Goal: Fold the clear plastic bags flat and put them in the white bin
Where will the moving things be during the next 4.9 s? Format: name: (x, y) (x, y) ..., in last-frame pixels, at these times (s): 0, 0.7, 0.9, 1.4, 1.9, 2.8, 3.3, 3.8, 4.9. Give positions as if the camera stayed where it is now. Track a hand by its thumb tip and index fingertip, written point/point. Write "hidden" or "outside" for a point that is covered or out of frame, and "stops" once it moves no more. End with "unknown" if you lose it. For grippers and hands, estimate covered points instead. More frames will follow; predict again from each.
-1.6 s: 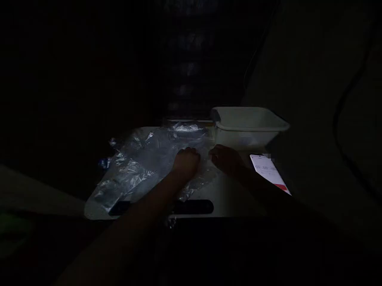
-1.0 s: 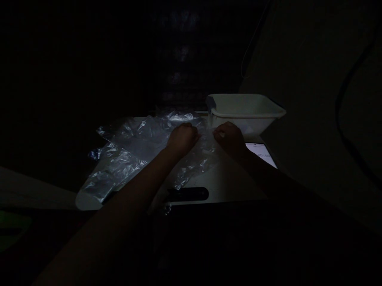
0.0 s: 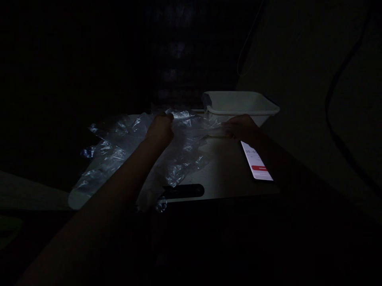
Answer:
clear plastic bag: (188, 149) (193, 156) (194, 156) (194, 152) (192, 151) (195, 156) (196, 156) (196, 156) (195, 151)
left hand: (168, 131)/(176, 120) (200, 136)/(196, 136) (205, 139)/(205, 131) (189, 130)/(193, 129) (184, 129)/(184, 128) (197, 132)/(194, 128) (197, 130)/(197, 131) (195, 136)/(197, 136) (176, 119)/(179, 119)
right hand: (222, 125)/(226, 134) (211, 132)/(209, 126) (213, 131)/(212, 134) (216, 122)/(219, 134) (226, 121)/(222, 122) (208, 131)/(208, 131) (222, 125)/(215, 123) (209, 134)/(209, 122) (226, 126)/(221, 130)

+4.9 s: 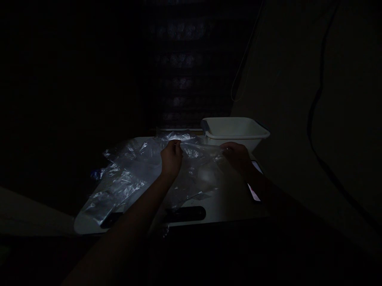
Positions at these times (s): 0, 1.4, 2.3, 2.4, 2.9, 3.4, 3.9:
clear plastic bag: (196, 172) (204, 176) (202, 172) (205, 176) (215, 175) (217, 173) (209, 177)
left hand: (179, 143)/(182, 143) (201, 154)/(199, 154) (209, 149)/(210, 141) (210, 147)/(211, 142) (215, 135)/(214, 130) (214, 141)/(213, 142) (198, 147)/(204, 142)
right hand: (224, 149)/(219, 152) (213, 149)/(209, 150) (215, 142)/(210, 139) (213, 142)/(208, 141) (216, 139)/(214, 139) (213, 139)/(211, 140) (219, 153)/(214, 156)

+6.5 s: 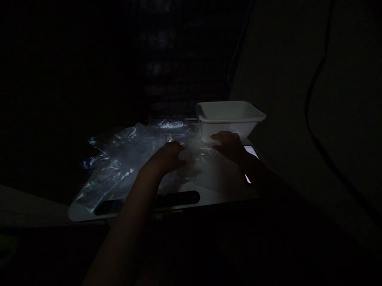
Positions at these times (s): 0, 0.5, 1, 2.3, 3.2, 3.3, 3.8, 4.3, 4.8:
clear plastic bag: (206, 163) (219, 162) (219, 164) (220, 164) (216, 167) (215, 167) (215, 168) stops
smartphone with lit screen: (251, 163) (246, 163) (248, 162) (261, 159) stops
left hand: (185, 162)/(185, 150) (221, 182)/(222, 171) (233, 195)/(227, 184) (230, 201)/(232, 180) (228, 202)/(231, 180) (228, 197)/(230, 179) (227, 198)/(230, 182) (220, 190)/(223, 175) (218, 186)/(218, 171)
right hand: (213, 146)/(210, 138) (232, 160)/(239, 143) (237, 169)/(250, 149) (233, 179)/(224, 168) (228, 156)/(222, 155) (223, 159)/(220, 159) (225, 154)/(221, 155) (225, 154)/(221, 156) (223, 151)/(221, 155)

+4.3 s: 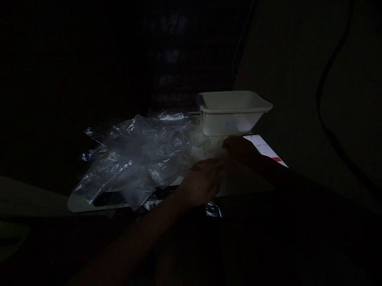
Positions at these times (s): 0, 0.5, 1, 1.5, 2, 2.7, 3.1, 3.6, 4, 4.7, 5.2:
clear plastic bag: (217, 163) (218, 163) (216, 163) (215, 161) (216, 162) (209, 165) (210, 163) (217, 166) (218, 165) (219, 165) (219, 168)
left hand: (221, 183)/(225, 168) (219, 179)/(220, 164) (220, 191)/(220, 171) (217, 185)/(218, 170) (208, 171)/(211, 157) (205, 179)/(201, 173) (207, 173)/(198, 170) (201, 176)/(199, 169) (201, 180)/(202, 177) (212, 183)/(213, 169) (213, 190)/(214, 173)
right hand: (227, 147)/(223, 149) (225, 143)/(223, 148) (227, 146)/(222, 146) (224, 156)/(219, 157) (229, 154)/(221, 151) (201, 153)/(198, 149) (205, 144)/(205, 145) (226, 135)/(217, 137) (226, 151)/(221, 144) (225, 148)/(219, 140) (207, 159)/(207, 144)

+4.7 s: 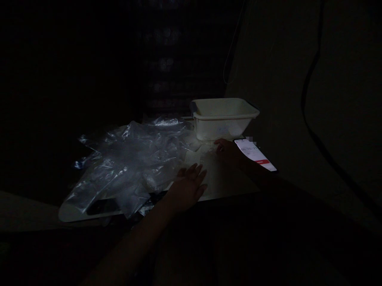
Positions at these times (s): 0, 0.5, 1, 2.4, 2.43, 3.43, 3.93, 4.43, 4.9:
clear plastic bag: (213, 169) (213, 172) (214, 170) (222, 169) (221, 169) (222, 173) (219, 175) stops
left hand: (206, 187)/(208, 173) (208, 193)/(209, 177) (208, 197)/(211, 180) (220, 181)/(221, 169) (221, 179)/(221, 169) unknown
right hand: (218, 152)/(213, 145) (202, 163)/(201, 149) (203, 154)/(206, 143) (240, 159)/(239, 161) (240, 160)/(239, 162) (242, 159)/(240, 161) (232, 163)/(226, 161) (242, 162)/(240, 162) (242, 170)/(234, 167)

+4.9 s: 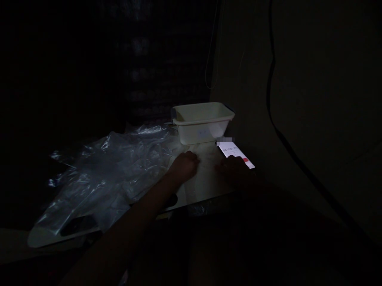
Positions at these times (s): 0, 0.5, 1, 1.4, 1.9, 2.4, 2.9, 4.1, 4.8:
clear plastic bag: (204, 180) (207, 180) (209, 180) (207, 179) (204, 179) (205, 175) (204, 172) stops
left hand: (198, 165)/(197, 165) (205, 174)/(207, 171) (205, 174)/(207, 170) (195, 169)/(202, 158) (175, 205)/(193, 189) (189, 202)/(192, 183) (188, 195)/(195, 187) (190, 196)/(197, 193) (191, 196)/(196, 193)
right hand: (224, 171)/(218, 169) (224, 168)/(219, 166) (229, 172)/(223, 171) (233, 178)/(224, 174) (221, 193)/(213, 182) (223, 184)/(214, 181) (221, 164)/(215, 163) unknown

